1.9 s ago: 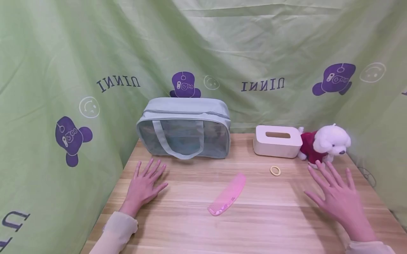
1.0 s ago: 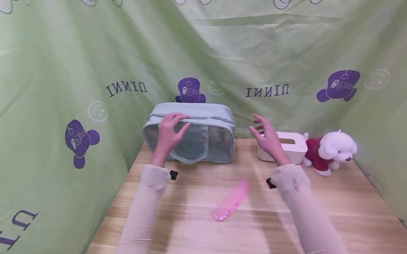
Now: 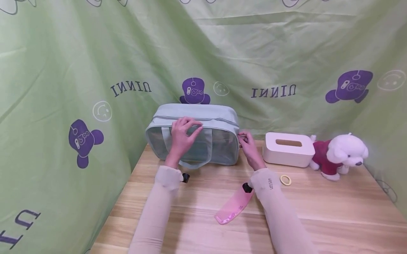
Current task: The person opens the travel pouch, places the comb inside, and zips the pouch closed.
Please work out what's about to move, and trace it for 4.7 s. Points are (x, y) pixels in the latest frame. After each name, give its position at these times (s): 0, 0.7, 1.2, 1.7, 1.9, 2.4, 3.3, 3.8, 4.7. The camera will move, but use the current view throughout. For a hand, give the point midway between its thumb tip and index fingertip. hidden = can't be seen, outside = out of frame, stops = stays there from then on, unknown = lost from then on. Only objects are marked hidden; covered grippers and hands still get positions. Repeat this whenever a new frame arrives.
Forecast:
light blue mesh travel pouch: (193, 135) (193, 135) (196, 137) (200, 139) (202, 140) (206, 142) stops
left hand: (202, 126) (202, 126) (205, 128) (210, 131) (212, 131) (218, 135) stops
right hand: (239, 136) (239, 138) (243, 138) (249, 130) (250, 128) (243, 124) (226, 122) (221, 123) (226, 123)

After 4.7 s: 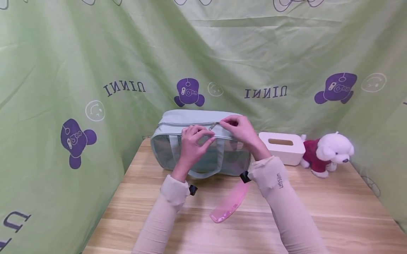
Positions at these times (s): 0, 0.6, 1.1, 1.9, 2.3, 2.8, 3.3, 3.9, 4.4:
left hand: (215, 136) (214, 122) (214, 125) (213, 125) (212, 124) (204, 122) (192, 121) (181, 120) (170, 118)
right hand: (221, 123) (235, 135) stops

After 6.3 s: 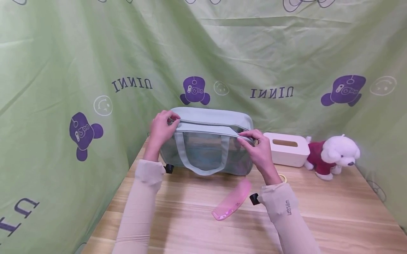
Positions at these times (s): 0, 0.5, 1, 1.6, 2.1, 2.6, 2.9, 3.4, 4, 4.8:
left hand: (178, 119) (184, 121) (189, 122) (193, 124) (192, 122) (193, 119) stops
right hand: (240, 137) (240, 138) (241, 138) (257, 147) (255, 175) (245, 186) (243, 188) (243, 189) (248, 194) (248, 194)

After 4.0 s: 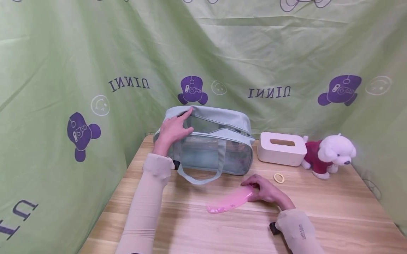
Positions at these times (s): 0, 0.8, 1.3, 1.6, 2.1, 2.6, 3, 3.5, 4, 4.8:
pink comb: (231, 200) (232, 198) (235, 195) (237, 190) (241, 176) (247, 157) (249, 134) (237, 129) (223, 132) (202, 154)
right hand: (246, 194) (246, 193) (251, 191) (255, 188) (264, 176) (269, 158) (269, 138) (252, 130) (232, 129) (222, 130)

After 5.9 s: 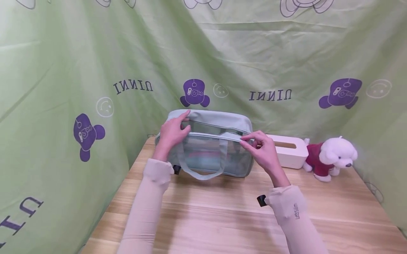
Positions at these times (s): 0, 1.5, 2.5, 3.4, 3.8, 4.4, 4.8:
left hand: (189, 117) (168, 126) (168, 127) (167, 124) (169, 122) stops

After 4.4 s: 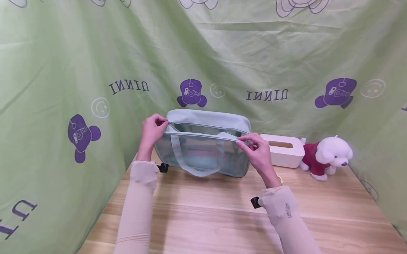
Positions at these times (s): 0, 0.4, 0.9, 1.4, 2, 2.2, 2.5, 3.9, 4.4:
right hand: (239, 141) (238, 135) (231, 133) (223, 138) (196, 134) stops

